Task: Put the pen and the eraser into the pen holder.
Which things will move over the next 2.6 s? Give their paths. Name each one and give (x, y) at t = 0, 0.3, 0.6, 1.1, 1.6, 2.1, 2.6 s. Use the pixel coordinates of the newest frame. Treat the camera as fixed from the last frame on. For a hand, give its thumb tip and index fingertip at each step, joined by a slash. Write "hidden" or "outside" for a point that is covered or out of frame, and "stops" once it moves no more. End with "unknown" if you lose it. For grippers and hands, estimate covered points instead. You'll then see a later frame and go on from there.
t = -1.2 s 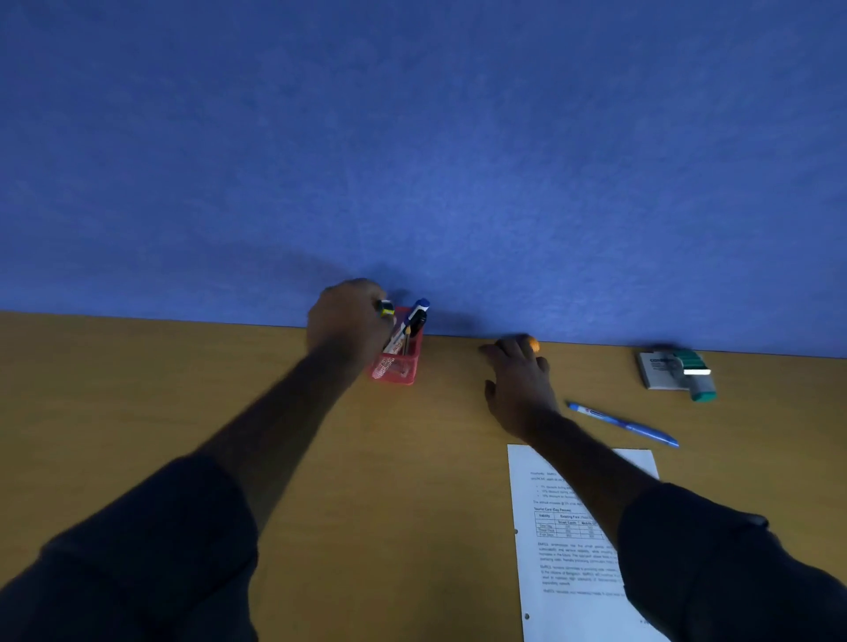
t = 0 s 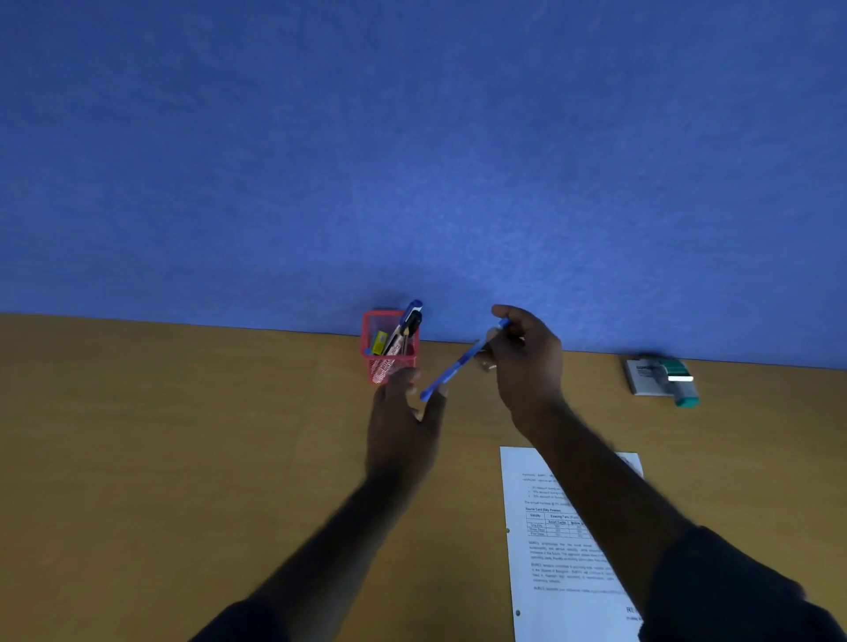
blue pen: (463, 360) (431, 361) (377, 313) (379, 338) (372, 346) stops
small clear tube with orange cap: (515, 353) (515, 353) (515, 353) (515, 353) (502, 348) (457, 325) (395, 338)
left hand: (440, 386)/(422, 372) (407, 351)/(404, 358) (363, 286)/(361, 298) (385, 332)/(374, 342) (388, 350)/(371, 325) (400, 374)/(372, 327) (395, 364)/(377, 329)
right hand: (498, 332)/(494, 310) (469, 362)/(465, 362) (497, 358)/(488, 367) (510, 369)/(510, 359) (508, 342)/(524, 339) (464, 328)/(474, 313) (402, 347)/(400, 336)

